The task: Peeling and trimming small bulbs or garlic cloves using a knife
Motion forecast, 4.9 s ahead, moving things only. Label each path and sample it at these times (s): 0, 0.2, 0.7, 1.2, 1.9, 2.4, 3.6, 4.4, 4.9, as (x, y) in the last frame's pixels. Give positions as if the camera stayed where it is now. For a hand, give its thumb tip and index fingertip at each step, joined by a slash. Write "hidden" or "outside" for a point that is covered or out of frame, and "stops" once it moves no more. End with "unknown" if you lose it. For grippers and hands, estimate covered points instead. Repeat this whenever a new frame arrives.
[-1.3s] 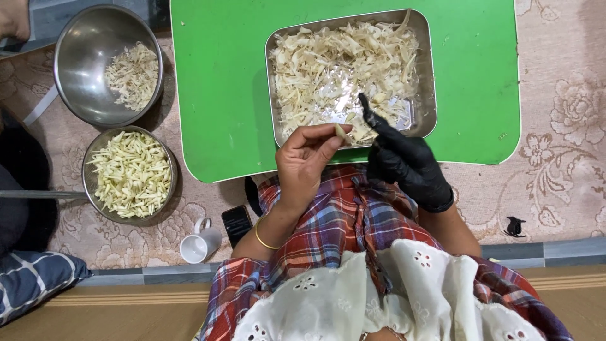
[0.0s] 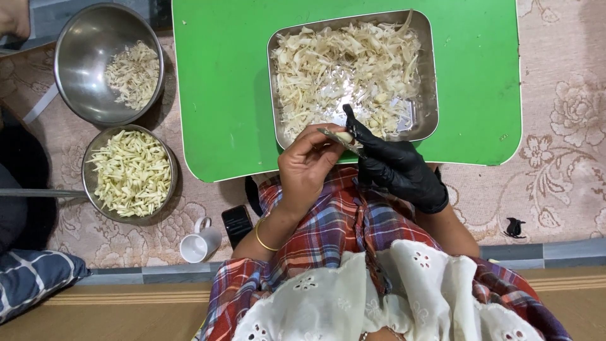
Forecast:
small knife: (343, 141) (343, 141) (346, 139) (347, 138) (348, 139) (390, 116) (346, 146) (357, 143) (346, 136)
left hand: (344, 146)/(342, 130) (345, 144)/(343, 130) (344, 146)/(340, 133) (346, 144)/(342, 126) (348, 150)/(343, 129) (337, 140)/(337, 115) (344, 148)/(342, 132) (342, 144)/(335, 118) (346, 146)/(340, 128)
right hand: (367, 165)/(357, 137) (365, 164)/(354, 141) (364, 163)/(352, 142) (365, 159)/(352, 137) (370, 165)/(358, 144) (389, 150)/(386, 121) (360, 173)/(354, 149) (368, 165)/(360, 135) (363, 162)/(355, 139)

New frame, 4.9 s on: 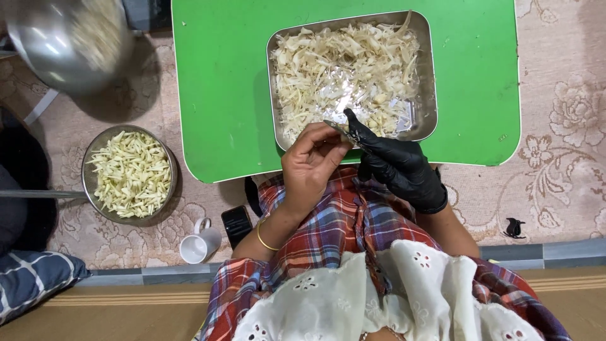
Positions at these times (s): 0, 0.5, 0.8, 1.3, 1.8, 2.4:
small knife: (347, 135) (374, 117) (363, 125) (348, 136) (365, 128) (384, 119)
left hand: (347, 146)/(340, 127) (340, 138)/(337, 119) (346, 141)/(344, 124) (344, 145)/(339, 127) (344, 139)/(345, 118) (342, 138)/(334, 104)
right hand: (363, 161)/(355, 138) (357, 161)/(352, 131) (369, 155)/(363, 135) (365, 165)/(356, 142) (369, 157)/(362, 127) (378, 150)/(373, 125)

